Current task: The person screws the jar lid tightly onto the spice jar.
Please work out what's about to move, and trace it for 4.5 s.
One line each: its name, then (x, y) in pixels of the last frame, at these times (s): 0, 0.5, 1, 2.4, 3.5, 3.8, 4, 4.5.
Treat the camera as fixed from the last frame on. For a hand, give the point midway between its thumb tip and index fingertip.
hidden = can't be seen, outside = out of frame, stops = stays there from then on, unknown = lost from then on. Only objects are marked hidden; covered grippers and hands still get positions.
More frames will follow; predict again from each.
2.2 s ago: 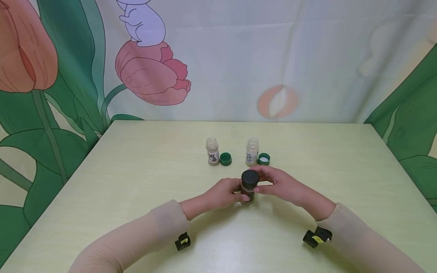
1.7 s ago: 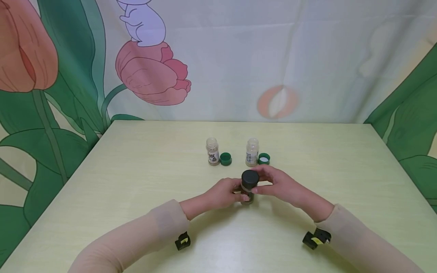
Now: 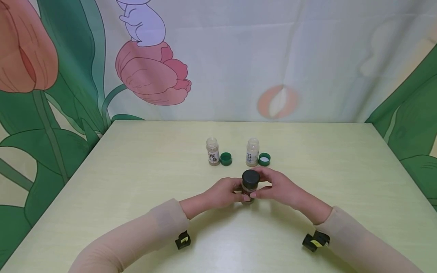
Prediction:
dark-labelled spice jar: (248, 193) (248, 193) (250, 193) (282, 170) (300, 160) (303, 159) stops
black jar lid: (251, 177) (251, 177) (253, 176) (288, 156) (307, 146) stops
left hand: (243, 188) (243, 188) (239, 183) (231, 186) (230, 187) (230, 188) (230, 187) (232, 177)
right hand: (240, 178) (241, 178) (243, 178) (274, 159) (291, 149) (294, 149) (295, 148) (298, 148)

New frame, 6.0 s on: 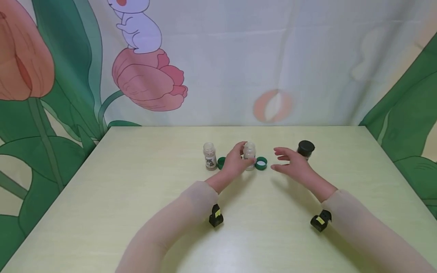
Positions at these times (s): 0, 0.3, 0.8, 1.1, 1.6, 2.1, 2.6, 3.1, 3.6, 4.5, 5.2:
clear spice jar: (250, 155) (250, 155) (250, 154) (250, 155) (251, 155) (251, 157) (251, 163) (249, 170) (247, 175) (245, 186) (245, 188)
green lid with white liner: (261, 163) (261, 163) (261, 163) (261, 163) (261, 163) (263, 165) (266, 172) (266, 177) (268, 182) (268, 185) (265, 183)
left hand: (242, 148) (242, 150) (243, 151) (243, 151) (244, 152) (245, 154) (245, 160) (243, 165) (241, 169) (240, 180) (240, 183)
right hand: (262, 155) (257, 155) (252, 157) (252, 158) (251, 161) (252, 161) (255, 166) (254, 173) (256, 177) stops

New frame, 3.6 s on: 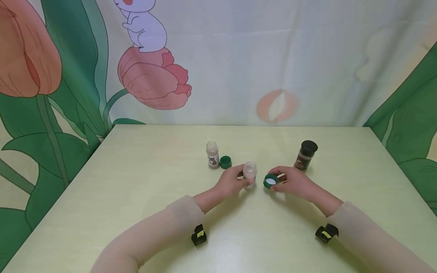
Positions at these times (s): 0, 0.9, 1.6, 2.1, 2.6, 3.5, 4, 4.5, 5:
clear spice jar: (250, 174) (248, 185) stops
green lid with white liner: (270, 181) (271, 185) (268, 183) (264, 181) (263, 180) (263, 179) (262, 177) (255, 174) (250, 175)
left hand: (244, 168) (242, 179) (243, 182) stops
right hand: (258, 177) (258, 180) (256, 178) (254, 177) (252, 176) (252, 175) (249, 173) (244, 170) (241, 171)

